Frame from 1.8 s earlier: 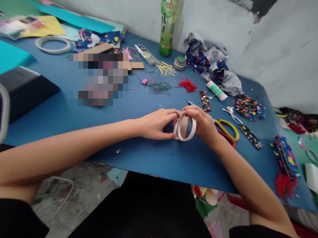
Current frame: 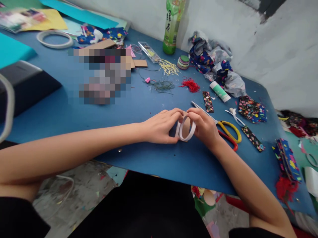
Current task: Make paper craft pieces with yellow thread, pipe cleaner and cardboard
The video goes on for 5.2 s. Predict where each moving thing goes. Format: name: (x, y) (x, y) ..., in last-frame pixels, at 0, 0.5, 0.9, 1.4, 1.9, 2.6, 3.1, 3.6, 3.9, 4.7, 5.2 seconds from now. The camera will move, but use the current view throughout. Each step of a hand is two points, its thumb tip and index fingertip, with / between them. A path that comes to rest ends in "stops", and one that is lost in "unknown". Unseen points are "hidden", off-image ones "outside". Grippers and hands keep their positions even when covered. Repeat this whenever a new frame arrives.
white double-sided tape roll: (187, 128) (186, 127) (185, 117) (185, 114) (186, 110) (191, 102) (196, 99) (197, 98) (197, 97) (192, 102) (190, 106)
left hand: (179, 138)/(181, 124) (178, 138)/(185, 121) (179, 138)/(185, 118) (178, 137)/(179, 127) (180, 134)/(176, 130) (182, 135)/(175, 134) (182, 136)/(175, 132) (182, 131)/(179, 131) (182, 130)/(180, 130) (182, 128)/(182, 122) (182, 134)/(183, 123)
right hand: (189, 119)/(183, 116) (188, 118)/(182, 116) (190, 106)/(182, 107) (190, 100)/(183, 101) (194, 99)/(182, 97) (192, 103)/(181, 99) (196, 100)/(183, 96) (197, 100)/(184, 96) (196, 99)/(184, 96) (193, 102)/(182, 98) (196, 96)/(184, 90)

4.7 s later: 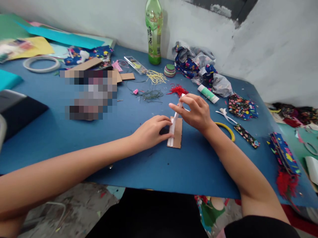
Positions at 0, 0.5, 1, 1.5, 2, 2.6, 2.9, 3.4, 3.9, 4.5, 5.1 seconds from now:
white double-sided tape roll: (178, 108) (176, 112) (175, 119) (175, 125) (178, 128) (176, 131) (175, 123) (186, 129) (190, 124) (181, 136) (182, 135)
small rectangular cardboard piece: (175, 132) (176, 133) (176, 133) (176, 133) (176, 133) (175, 134) (175, 134) (177, 143) (179, 147) stops
left hand: (174, 135)/(173, 128) (174, 141)/(174, 129) (174, 141)/(174, 129) (173, 143)/(175, 129) (173, 145)/(176, 128) (168, 144)/(175, 130) (168, 144)/(174, 131) (162, 149)/(179, 142) (166, 153)/(177, 132) (161, 139)/(168, 141) (161, 139)/(166, 142)
right hand: (180, 107)/(168, 106) (180, 102)/(167, 98) (177, 104)/(165, 103) (177, 111)/(167, 113) (179, 117)/(169, 121) (178, 117)/(169, 118) (181, 110)/(171, 109) (196, 120)/(184, 111) (202, 128)/(196, 114) (194, 138)/(185, 128) (195, 138)/(186, 127)

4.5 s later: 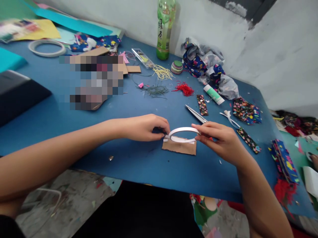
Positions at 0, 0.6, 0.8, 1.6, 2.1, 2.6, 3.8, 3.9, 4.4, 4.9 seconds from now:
white double-sided tape roll: (184, 134) (185, 133) (185, 134) (185, 136) (185, 137) (186, 137) (195, 137) (196, 137) (197, 137) (201, 139)
left hand: (163, 135)/(170, 138) (164, 135)/(168, 139) (164, 136)/(168, 139) (166, 137)/(169, 140) (167, 137)/(169, 140) (169, 137)/(169, 140) (168, 141)/(168, 142) (169, 143)/(168, 142) stops
right hand: (197, 138)/(189, 127) (198, 137)/(190, 126) (198, 138)/(190, 127) (199, 139)/(189, 128) (197, 140)/(187, 131) (198, 140)/(188, 129) (207, 139)/(195, 131) (208, 138)/(196, 131) (209, 139)/(197, 132) (211, 141)/(199, 134)

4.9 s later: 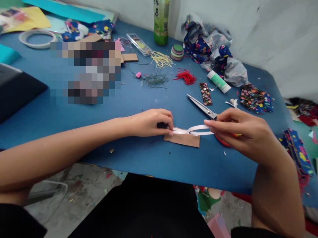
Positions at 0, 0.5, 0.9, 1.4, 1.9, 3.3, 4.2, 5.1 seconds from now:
white double-sided tape roll: (205, 130) (205, 134) (209, 130) (212, 131) (211, 133) (209, 135) (204, 135) hidden
small rectangular cardboard piece: (182, 138) (182, 138) (182, 138) (182, 137) (182, 138) (182, 138) (184, 139) (188, 154)
left hand: (172, 133)/(172, 133) (173, 130)/(173, 132) (174, 134)/(174, 133) (174, 133)/(175, 134) (175, 134)/(176, 134) (174, 133)/(176, 134) (174, 137)/(175, 136) (177, 159)/(183, 156)
right hand: (215, 132)/(203, 124) (209, 133)/(196, 127) (213, 131)/(195, 132) (216, 131)/(199, 133) (215, 132)/(198, 134) (209, 133)/(196, 135) (197, 139)/(191, 140) (192, 141)/(179, 139)

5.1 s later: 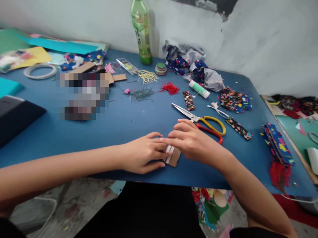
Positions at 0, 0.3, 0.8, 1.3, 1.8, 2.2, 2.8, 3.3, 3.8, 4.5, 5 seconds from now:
white double-sided tape roll: hidden hidden (186, 126) (184, 128) (182, 127) (182, 126) (181, 127) (177, 117) (189, 132) (197, 117) (195, 118)
small rectangular cardboard piece: (172, 155) (171, 154) (173, 149) (173, 151) (172, 151) (172, 152) (173, 152) (188, 130) (189, 128) (189, 128) (183, 134)
scissors with red and yellow handles: (197, 119) (197, 119) (197, 118) (210, 131) (212, 159) (208, 159) (206, 152) (217, 140) (225, 133) stops
left hand: (163, 161)/(170, 159) (177, 138)/(183, 131) (176, 140)/(180, 142) (176, 140)/(179, 142) (176, 141)/(181, 138) (177, 139)/(178, 139) (178, 140)/(179, 140) (177, 133)/(178, 131) (181, 144)/(179, 144) (188, 137)/(184, 122) (170, 139)/(179, 128)
right hand: (173, 143)/(163, 143) (176, 136)/(160, 128) (213, 125)/(215, 119) (223, 144)/(223, 141) (224, 188)/(226, 165) (221, 180)/(221, 160) (219, 169)/(218, 154) (224, 154)/(227, 147) (232, 148)/(236, 142) (206, 118)/(201, 116) (201, 121)/(198, 118)

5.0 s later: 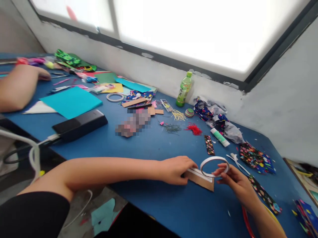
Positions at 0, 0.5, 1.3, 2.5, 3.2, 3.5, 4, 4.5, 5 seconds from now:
white double-sided tape roll: (215, 167) (203, 167) (210, 157) (194, 161) (192, 162) stops
small rectangular cardboard piece: (200, 178) (189, 172) stops
left hand: (187, 180)/(197, 171) (144, 108)/(147, 108) (135, 118)/(138, 110) (182, 164)/(185, 162) (181, 164)/(185, 160) (177, 164)/(182, 163) stops
right hand: (221, 172)/(216, 167) (210, 172)/(206, 168) (215, 162)/(213, 160) (200, 169)/(199, 164) (199, 167)/(195, 166) stops

